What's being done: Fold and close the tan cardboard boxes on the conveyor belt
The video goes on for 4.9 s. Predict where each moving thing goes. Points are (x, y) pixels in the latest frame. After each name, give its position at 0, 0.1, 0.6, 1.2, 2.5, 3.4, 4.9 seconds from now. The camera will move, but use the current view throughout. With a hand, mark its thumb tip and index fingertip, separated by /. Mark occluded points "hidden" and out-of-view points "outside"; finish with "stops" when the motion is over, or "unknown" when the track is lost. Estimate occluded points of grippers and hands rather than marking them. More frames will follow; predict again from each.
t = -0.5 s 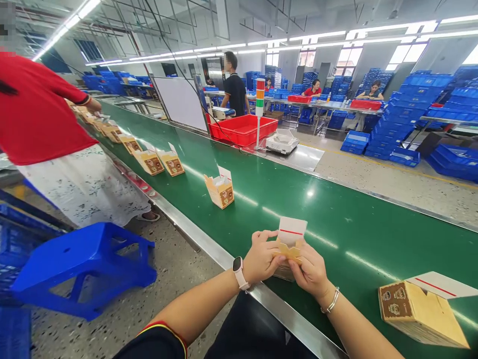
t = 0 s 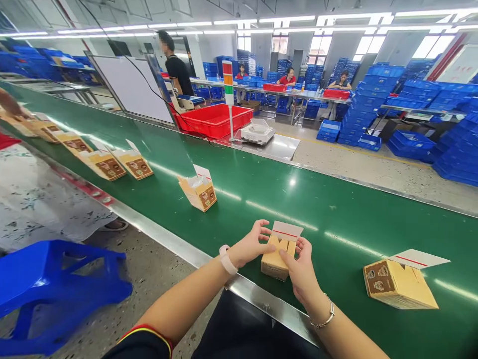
tan cardboard box: (278, 256) (280, 259) outside stops
tan cardboard box: (199, 192) (199, 192) (199, 192) (221, 200) (259, 213) (277, 224) (291, 241)
left hand: (275, 250)/(270, 229) (283, 254)/(282, 236) (218, 220)/(219, 217) (215, 198)/(224, 187) (261, 204)/(263, 201) (272, 207)/(269, 202) (287, 252)/(293, 235)
right hand: (282, 248)/(292, 238) (284, 253)/(292, 242) (290, 319)/(300, 296) (219, 207)/(220, 206) (264, 198)/(263, 199) (295, 204)/(293, 208) (296, 238)/(296, 235)

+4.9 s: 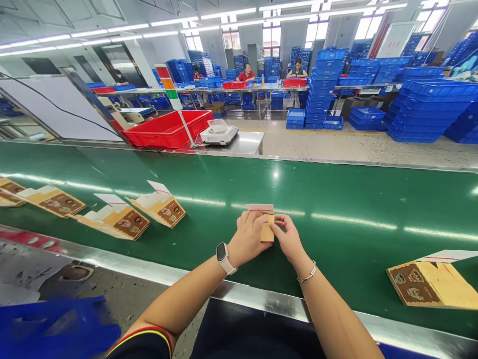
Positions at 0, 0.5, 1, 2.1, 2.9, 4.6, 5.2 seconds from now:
tan cardboard box: (264, 227) (266, 236) (269, 236) (389, 262) stops
tan cardboard box: (162, 208) (162, 208) (162, 208) (218, 210) (251, 236) (307, 242) (307, 242)
tan cardboard box: (119, 221) (119, 221) (119, 221) (119, 221) (119, 221) (246, 235) (257, 239)
left hand: (267, 239)/(268, 222) (271, 248)/(265, 239) (277, 250)/(274, 223) (226, 221)/(203, 205) (245, 230)/(244, 242) (243, 226)/(240, 215) (190, 214)/(163, 208)
right hand: (269, 223)/(272, 221) (271, 226)/(265, 225) (274, 220)/(265, 223) (252, 254)/(242, 241) (257, 228)/(265, 239) (253, 225)/(262, 224) (260, 274)/(264, 269)

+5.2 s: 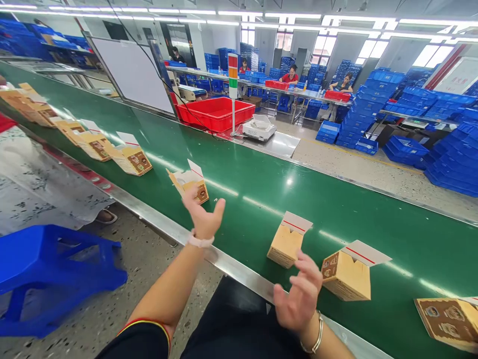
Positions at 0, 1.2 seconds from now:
tan cardboard box: (191, 186) (254, 238)
left hand: (223, 199)/(202, 186) (258, 230)/(255, 216)
right hand: (283, 278)/(292, 275) (259, 232)/(270, 227)

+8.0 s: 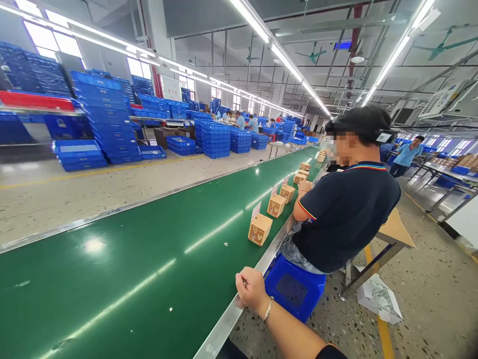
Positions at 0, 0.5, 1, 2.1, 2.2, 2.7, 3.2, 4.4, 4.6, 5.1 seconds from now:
tan cardboard box: hidden outside outside (148, 296) (151, 295) (167, 281) (186, 264) (226, 241) (230, 240) (239, 230)
right hand: (238, 273)/(243, 287) (238, 269)/(241, 283) (223, 289)/(224, 299) (170, 277)/(175, 278) (173, 275)/(179, 268) (191, 259)/(188, 247) (200, 261)/(203, 241) (229, 235)/(231, 239) (234, 227)/(236, 229) (239, 219)/(244, 215)

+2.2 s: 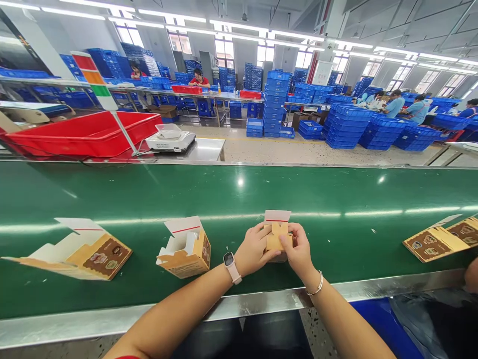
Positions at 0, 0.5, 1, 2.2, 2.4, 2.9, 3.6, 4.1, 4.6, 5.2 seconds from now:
tan cardboard box: (278, 238) (290, 238) (302, 235) (339, 243) (341, 244) (349, 241) (412, 236) stops
tan cardboard box: (185, 253) (185, 253) (185, 253) (185, 253) (185, 253) (185, 253) (301, 242) (308, 240) (325, 240) (350, 238)
tan cardboard box: (85, 256) (85, 256) (85, 256) (85, 256) (85, 256) (85, 256) (85, 256) (85, 256) (85, 256) (272, 248)
left hand: (281, 250)/(282, 234) (279, 241)/(278, 217) (291, 246)/(290, 222) (330, 244)/(327, 251) (335, 234)/(328, 237) (343, 230)/(338, 220) (299, 249)/(299, 226) (303, 231)/(295, 215) (319, 241)/(307, 223) (265, 254)/(273, 243)
right hand: (280, 234)/(284, 233) (297, 233)/(294, 221) (300, 240)/(308, 226) (335, 238)/(333, 243) (342, 234)/(341, 237) (347, 229)/(355, 228) (304, 256)/(294, 236) (313, 232)/(313, 230) (330, 228)/(330, 225) (275, 258)/(265, 244)

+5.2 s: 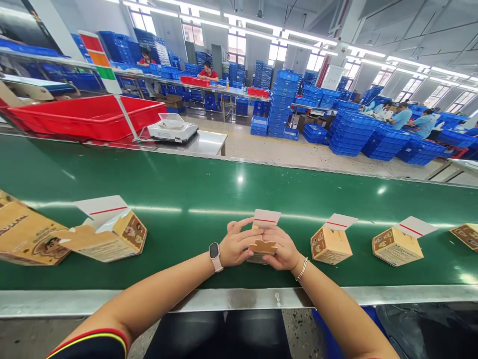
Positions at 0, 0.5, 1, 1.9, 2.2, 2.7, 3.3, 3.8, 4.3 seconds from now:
tan cardboard box: (261, 245) (280, 241) (286, 225) stops
tan cardboard box: (109, 236) (109, 236) (109, 236) (189, 227) (198, 225) (215, 226) (233, 229) (241, 233) (258, 230)
left hand: (254, 252)/(264, 241) (277, 232)/(267, 211) (293, 237)/(284, 211) (206, 231)/(209, 230) (210, 237)/(218, 231) (230, 236)/(231, 233) (237, 219)/(234, 211) (248, 231)/(246, 219) (268, 248)/(263, 222)
right hand: (263, 256)/(256, 241) (286, 237)/(287, 243) (312, 232)/(333, 230) (205, 231)/(204, 231) (210, 239)/(204, 224) (226, 237)/(222, 229) (240, 218)/(248, 213) (272, 208)/(273, 209) (276, 230)/(265, 227)

